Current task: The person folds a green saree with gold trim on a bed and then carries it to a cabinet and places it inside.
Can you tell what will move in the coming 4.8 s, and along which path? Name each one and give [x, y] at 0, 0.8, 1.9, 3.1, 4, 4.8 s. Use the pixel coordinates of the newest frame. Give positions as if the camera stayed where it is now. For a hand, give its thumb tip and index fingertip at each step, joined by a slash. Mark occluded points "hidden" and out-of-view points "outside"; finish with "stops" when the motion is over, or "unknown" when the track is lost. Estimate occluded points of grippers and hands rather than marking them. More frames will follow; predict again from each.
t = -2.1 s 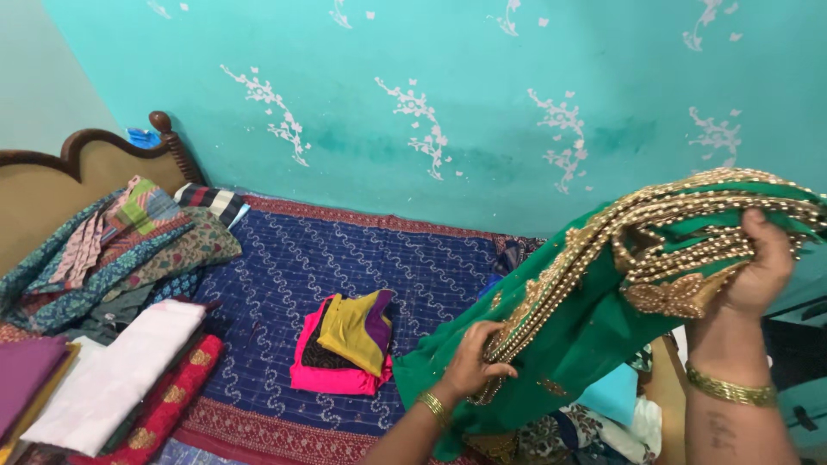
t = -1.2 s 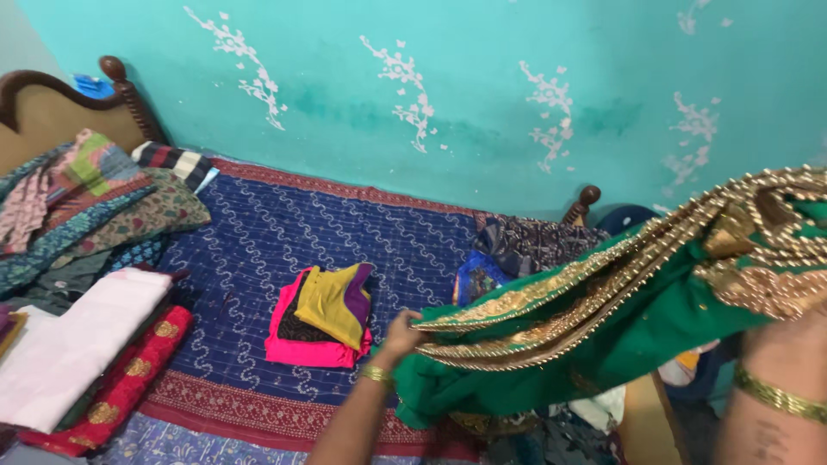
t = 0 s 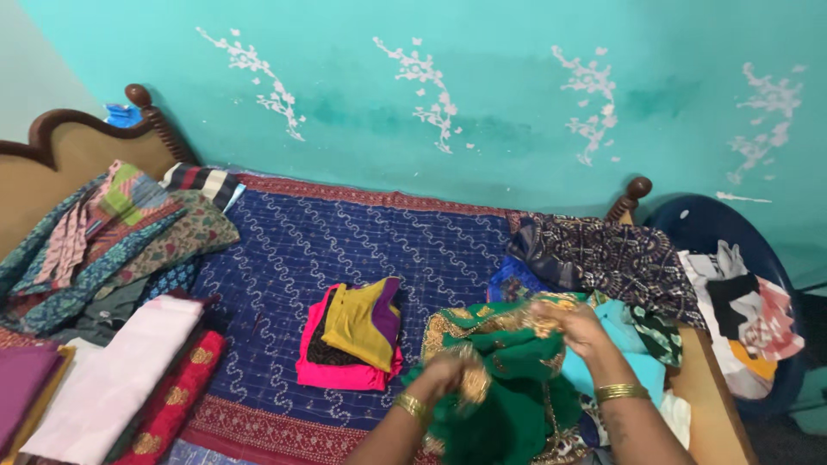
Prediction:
green saree with gold trim: [501, 368] [481, 355] [603, 345] [436, 253] [649, 349] [525, 346]
left hand: [475, 357]/[476, 362] [496, 329]/[503, 345] [462, 346]/[470, 341] outside [342, 214]/[365, 169] [542, 235]/[535, 230]
right hand: [541, 305]/[539, 302] [511, 349]/[509, 316] [774, 273]/[824, 261] [789, 252]/[818, 232] outside [544, 279]/[555, 225]

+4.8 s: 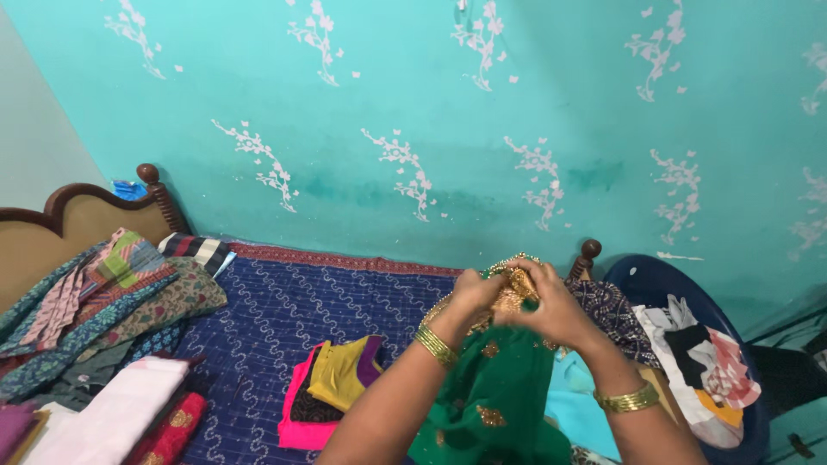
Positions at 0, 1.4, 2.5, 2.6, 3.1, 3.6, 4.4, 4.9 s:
green saree with gold trim: [498, 368] [561, 147] [492, 245] [492, 211] [528, 213] [437, 354] [419, 331] [426, 335]
left hand: [504, 277]/[499, 275] outside [449, 127]/[445, 91] [449, 87]/[444, 39] [421, 219]/[442, 170] [421, 442]/[421, 422] [404, 390]/[391, 358] [407, 391]/[417, 367]
right hand: [506, 306]/[511, 264] [760, 48]/outside [584, 125]/[605, 100] [597, 86]/[643, 48] [589, 211]/[620, 191] [536, 436]/[525, 405] [459, 408]/[458, 389] [465, 417]/[451, 387]

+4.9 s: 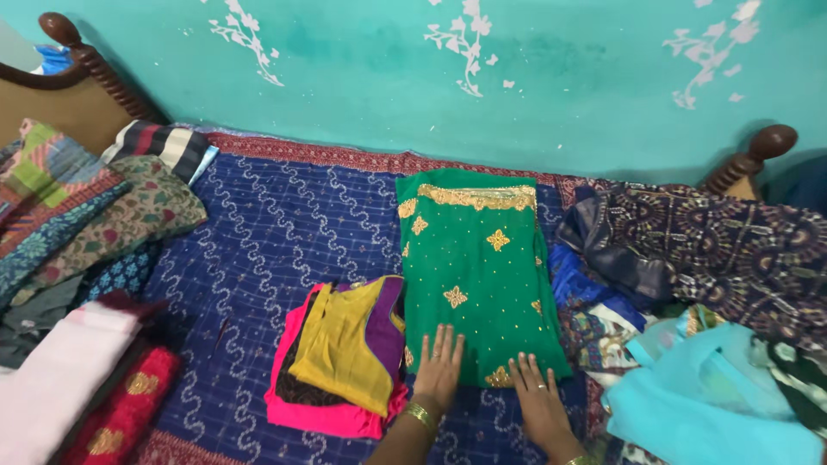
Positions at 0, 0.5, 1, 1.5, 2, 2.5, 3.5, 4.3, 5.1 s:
green saree with gold trim: [476, 278] [475, 284] [484, 346] [481, 346] [484, 392] [484, 404] [490, 409] [489, 452] outside
left hand: [445, 366]/[461, 330] [436, 374]/[440, 350] [439, 420]/[441, 420] [447, 418]/[452, 381] [426, 432]/[424, 430] [483, 428]/[464, 375] [404, 414]/[412, 417] [414, 454]/[420, 453] outside
right hand: [534, 409]/[513, 362] [544, 392]/[514, 358] [559, 403]/[545, 392] [538, 428]/[506, 387] [559, 441]/[539, 435] [500, 412]/[517, 378] [506, 384]/[524, 363] [569, 417]/[567, 414] outside

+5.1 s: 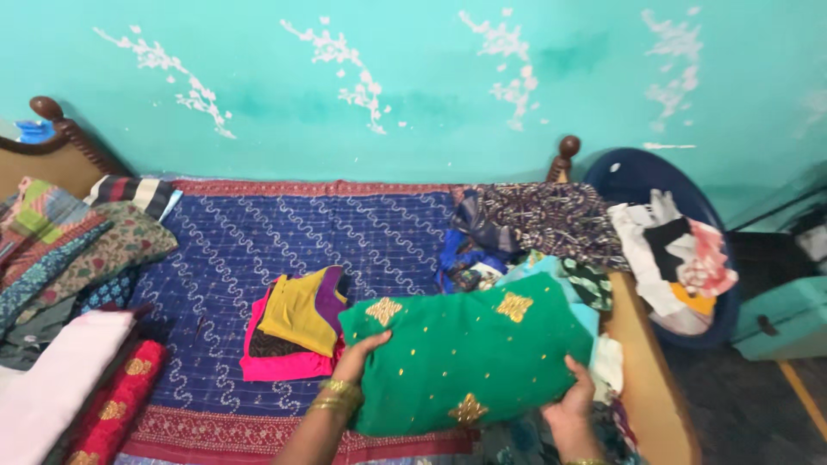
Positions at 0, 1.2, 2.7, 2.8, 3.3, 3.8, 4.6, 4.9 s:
green saree with gold trim: [465, 355] outside hidden hidden hidden hidden hidden hidden
left hand: [388, 335]/[399, 339] outside unknown
right hand: [568, 358]/[555, 343] outside unknown

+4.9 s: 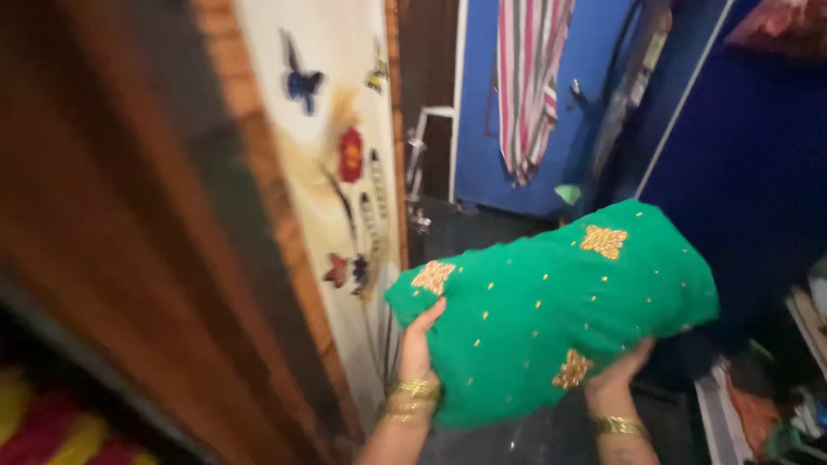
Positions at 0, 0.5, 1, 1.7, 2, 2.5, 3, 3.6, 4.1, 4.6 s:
green saree with gold trim: [549, 310] [571, 348] [624, 433] outside outside outside outside outside outside hidden
left hand: [442, 308]/[451, 300] [475, 329]/[488, 324] [532, 375]/[549, 381] outside outside outside outside outside [646, 391]/[670, 355] [541, 326]/[556, 293]
right hand: [656, 325]/[623, 295] [680, 361]/[648, 334] outside/[784, 444] outside outside outside outside outside [662, 399]/[715, 390] [562, 325]/[595, 304]

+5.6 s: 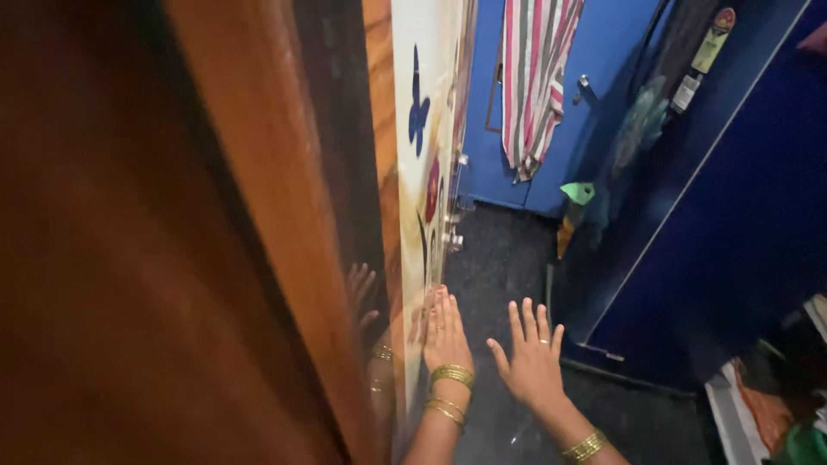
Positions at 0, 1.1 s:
left hand: [455, 331]/[447, 294] [474, 337]/[470, 285]

